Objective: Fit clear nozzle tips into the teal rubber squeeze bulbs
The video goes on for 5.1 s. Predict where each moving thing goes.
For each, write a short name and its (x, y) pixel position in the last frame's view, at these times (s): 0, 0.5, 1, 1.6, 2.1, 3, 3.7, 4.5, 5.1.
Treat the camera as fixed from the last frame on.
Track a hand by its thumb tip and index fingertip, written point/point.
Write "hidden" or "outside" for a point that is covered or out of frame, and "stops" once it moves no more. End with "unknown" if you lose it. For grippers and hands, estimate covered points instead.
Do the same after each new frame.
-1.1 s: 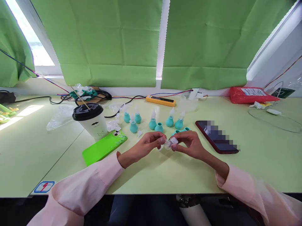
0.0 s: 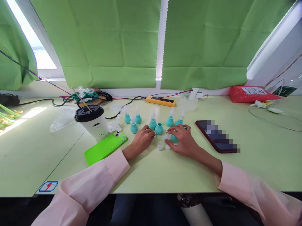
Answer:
teal rubber squeeze bulb: (134, 128) (134, 128) (134, 128) (173, 139) (174, 148) (174, 143) (174, 142) (173, 143) (174, 145)
clear plastic nozzle base: (134, 121) (134, 121) (145, 127) (163, 135) (163, 143) (163, 136) (164, 134) (164, 135) (165, 137)
left hand: (153, 136)/(155, 138) (153, 136)/(155, 138) (140, 117)/(137, 107) (160, 137)/(158, 128) (155, 127)/(151, 142) (162, 143)/(157, 141) (163, 137)/(164, 141) (162, 138)/(160, 142) (162, 140)/(157, 143)
right hand: (167, 140)/(167, 136) (165, 140)/(166, 136) (167, 138)/(166, 132) (165, 148)/(171, 128) (167, 148)/(166, 144) (166, 144)/(167, 141) (167, 142)/(170, 138) (167, 142)/(169, 138) (169, 144)/(169, 140)

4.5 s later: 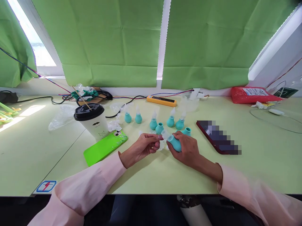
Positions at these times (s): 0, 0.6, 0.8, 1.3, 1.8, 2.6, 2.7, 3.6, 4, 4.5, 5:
teal rubber squeeze bulb: (175, 144) (176, 145) (176, 145) (176, 143) (176, 143) (177, 141) (178, 140) (170, 151) (172, 158) (183, 124) (172, 128)
clear plastic nozzle base: (166, 135) (167, 137) (166, 137) (166, 134) (166, 134) (169, 131) (169, 130) (159, 145) (154, 144) (141, 125) (142, 127)
left hand: (164, 139)/(162, 142) (163, 140)/(159, 144) (164, 139)/(158, 144) (164, 138)/(160, 144) (164, 137)/(164, 144) (160, 139)/(155, 143) (155, 139)/(152, 141) (165, 141)/(155, 150) (161, 136)/(151, 146) (144, 126)/(144, 123) (145, 128)/(147, 123)
right hand: (169, 143)/(171, 138) (170, 144)/(170, 140) (169, 144)/(171, 141) (168, 144)/(174, 143) (167, 144)/(173, 143) (171, 138)/(176, 141) (172, 137)/(176, 140) (164, 154)/(162, 147) (167, 162)/(163, 156) (180, 125)/(178, 118) (174, 127)/(172, 124)

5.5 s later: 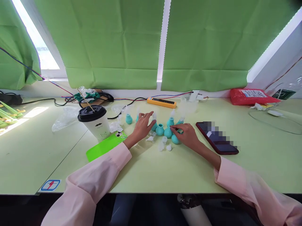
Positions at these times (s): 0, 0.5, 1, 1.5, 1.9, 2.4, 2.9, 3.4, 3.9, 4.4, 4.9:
teal rubber squeeze bulb: (154, 126) (151, 124) (153, 125) (176, 146) (177, 146) (177, 141) (174, 141) (174, 140) (174, 140) (179, 138) (177, 142)
clear plastic nozzle base: (154, 117) (150, 116) (149, 115) (165, 139) (165, 140) (165, 135) (166, 133) (167, 132) (166, 132) (170, 129) (163, 138)
clear nozzle tip: hidden (150, 113) (147, 112) (156, 135) (155, 129) hidden hidden hidden hidden hidden hidden
left hand: (155, 121)/(154, 113) (151, 117)/(150, 112) (152, 115)/(148, 112) (170, 135)/(162, 138) (159, 122)/(151, 133) (153, 130)/(152, 125) (166, 137)/(164, 137) (164, 135)/(165, 136) (164, 134)/(163, 137) (150, 133)/(151, 135) (150, 127)/(153, 127)
right hand: (172, 129)/(169, 129) (172, 129)/(172, 129) (173, 131)/(173, 124) (169, 145)/(167, 139) (169, 147)/(167, 140) (169, 142)/(169, 136) (169, 140)/(168, 138) (169, 138)/(169, 137) (167, 139)/(169, 136) (174, 133)/(174, 135) (166, 144)/(169, 140)

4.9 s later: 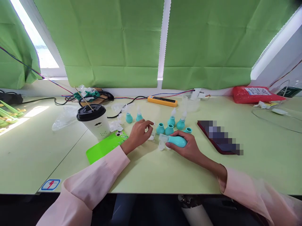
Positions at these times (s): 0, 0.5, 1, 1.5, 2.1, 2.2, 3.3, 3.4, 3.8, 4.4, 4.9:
teal rubber squeeze bulb: (178, 141) (174, 146) (185, 139) (182, 147) (183, 145) stops
teal rubber squeeze bulb: (181, 124) (181, 124) (181, 124) (181, 124) (181, 124) (183, 123) (177, 147) (176, 151) (174, 150) (175, 152) (176, 155)
clear plastic nozzle base: (164, 138) (161, 145) (152, 133) (158, 137) (158, 138) (158, 138) hidden hidden hidden hidden hidden
clear plastic nozzle base: (183, 117) (183, 117) (183, 117) (183, 117) (183, 117) (185, 116) (166, 144) (167, 144) (169, 137) stops
left hand: (150, 126)/(153, 127) (166, 133)/(158, 148) (156, 137)/(152, 132) (157, 140)/(159, 136) (158, 142)/(159, 135) (158, 143)/(159, 134) (156, 127)/(150, 130) (153, 130)/(150, 128) (165, 141)/(163, 138) (166, 142)/(168, 141) (164, 146)/(167, 145)
right hand: (166, 144)/(170, 140) (164, 152)/(167, 148) (181, 139)/(180, 132) (185, 147)/(180, 143) (185, 119)/(179, 117) (186, 116)/(182, 114) (175, 156)/(163, 148) (172, 153)/(166, 140) (167, 149)/(170, 139) (168, 149)/(173, 141) (168, 153)/(172, 142)

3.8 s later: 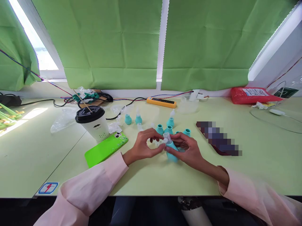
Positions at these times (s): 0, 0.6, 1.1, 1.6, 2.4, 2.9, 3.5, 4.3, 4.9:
teal rubber squeeze bulb: (172, 151) (173, 153) (174, 157) (176, 150) (174, 153) (195, 126) (182, 127) (180, 127) (180, 127)
teal rubber squeeze bulb: (170, 122) (170, 122) (170, 122) (170, 122) (170, 122) (170, 122) (170, 122) (171, 122) (176, 144)
clear plastic nozzle base: (167, 138) (169, 138) (168, 140) (169, 137) (164, 146) (154, 134) (149, 140) hidden hidden
clear plastic nozzle base: (172, 116) (172, 116) (172, 116) (172, 116) (172, 116) (172, 116) (172, 116) (172, 115) (167, 138)
left hand: (164, 142)/(162, 139) (165, 144)/(167, 142) (163, 147)/(166, 146) (156, 129)/(157, 133) (168, 143)/(158, 154) (159, 133)/(153, 138) (150, 143)/(153, 139) (176, 114)/(175, 112) (172, 128)/(162, 138)
right hand: (166, 151)/(169, 140) (166, 151)/(172, 142) (167, 154)/(170, 143) (172, 145)/(170, 137) (165, 157)/(169, 150) (189, 127)/(191, 118) (182, 125)/(184, 124) (182, 122)/(183, 118) (170, 144)/(168, 136)

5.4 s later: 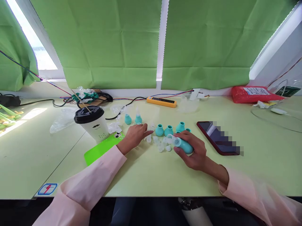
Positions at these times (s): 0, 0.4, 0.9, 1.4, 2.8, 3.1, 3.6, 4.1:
teal rubber squeeze bulb: (184, 146) (178, 146) (176, 148) (175, 151) (188, 123) stops
clear plastic nozzle base: (173, 140) (166, 140) (167, 139) (168, 137) (163, 140) (162, 143) (169, 141) (171, 148)
left hand: (153, 129)/(145, 132) (152, 129)/(149, 127) (168, 144)/(165, 147) (168, 144)/(168, 148) (166, 145)/(168, 135) (167, 149)/(167, 139) (167, 150)/(168, 141) (167, 152)/(169, 152)
right hand: (175, 147)/(173, 138) (170, 148)/(168, 140) (170, 148)/(168, 147) (174, 145)/(170, 151) (187, 123)/(188, 121) (188, 122)/(190, 118) (168, 148)/(166, 138) (171, 155)/(165, 148)

